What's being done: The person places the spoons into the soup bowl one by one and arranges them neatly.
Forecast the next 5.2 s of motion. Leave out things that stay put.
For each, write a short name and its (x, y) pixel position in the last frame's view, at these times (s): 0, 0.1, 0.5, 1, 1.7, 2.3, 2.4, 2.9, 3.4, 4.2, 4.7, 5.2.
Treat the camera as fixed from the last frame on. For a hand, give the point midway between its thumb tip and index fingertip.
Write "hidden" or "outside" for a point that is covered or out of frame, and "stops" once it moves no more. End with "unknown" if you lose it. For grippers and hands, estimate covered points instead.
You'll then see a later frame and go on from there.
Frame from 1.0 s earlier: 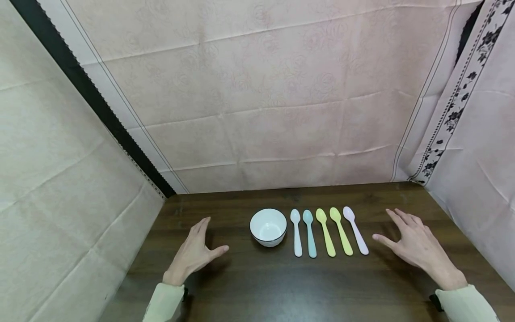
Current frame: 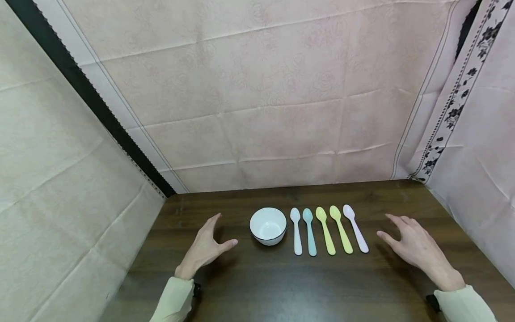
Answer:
left hand: (226, 226) (228, 225) (234, 224) (243, 222) (254, 223) (259, 224) stops
right hand: (380, 224) (380, 225) (381, 228) (377, 229) (373, 234) (369, 238) (368, 238) (364, 240) (362, 242) (359, 246) stops

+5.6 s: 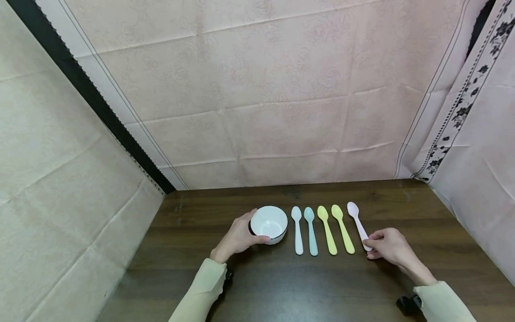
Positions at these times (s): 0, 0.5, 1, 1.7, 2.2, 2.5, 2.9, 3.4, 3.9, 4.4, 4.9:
pale pink plastic spoon: (359, 225) (358, 225) (349, 225) (336, 226) (330, 227) (326, 227) (318, 228) (308, 231) (297, 234) (289, 234) (284, 234)
right hand: (363, 243) (363, 242) (356, 244) (344, 244) (338, 245) (333, 246) (326, 248) (316, 250) (304, 252) (294, 251) (288, 249)

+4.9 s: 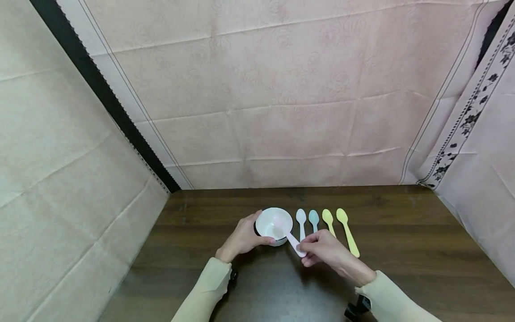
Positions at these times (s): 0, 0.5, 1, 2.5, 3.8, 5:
pale pink plastic spoon: (289, 235) (283, 236) (279, 236) stops
right hand: (294, 250) (287, 249) (283, 248) (278, 243) (301, 246) (328, 247)

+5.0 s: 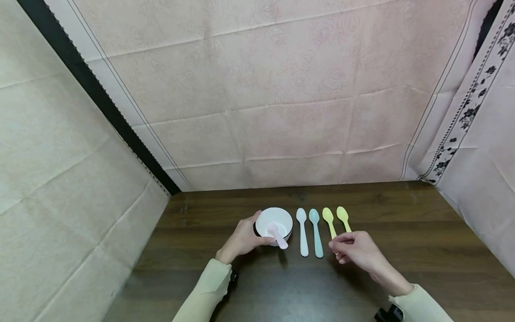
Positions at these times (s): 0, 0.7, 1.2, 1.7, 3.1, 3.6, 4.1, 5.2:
right hand: (328, 246) (336, 243) (342, 243) (347, 242) (352, 245) stops

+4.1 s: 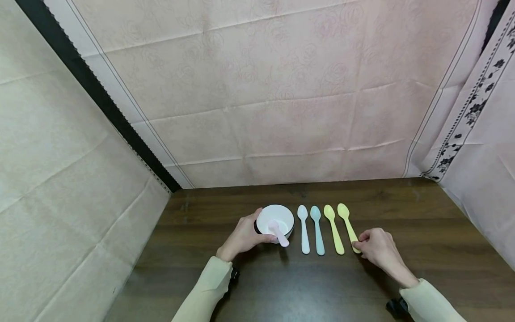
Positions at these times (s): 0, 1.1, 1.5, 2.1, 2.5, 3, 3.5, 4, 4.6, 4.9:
yellow plastic spoon: (349, 228) (347, 226) (350, 226) (353, 222) (351, 220) (343, 217) (333, 214) (325, 216) (317, 219) (313, 219)
right hand: (353, 244) (351, 245) (353, 244) (357, 239) (356, 235) (350, 232) (340, 229) (334, 230) (326, 233) (322, 233)

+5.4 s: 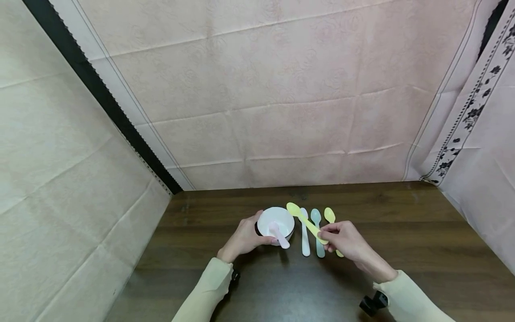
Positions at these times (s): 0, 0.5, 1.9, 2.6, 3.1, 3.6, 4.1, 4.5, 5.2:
yellow plastic spoon: (307, 223) (297, 223) (286, 232) stops
right hand: (315, 235) (306, 236) (293, 241) (290, 239) (289, 237) (290, 237) (298, 238) (305, 237) (317, 239)

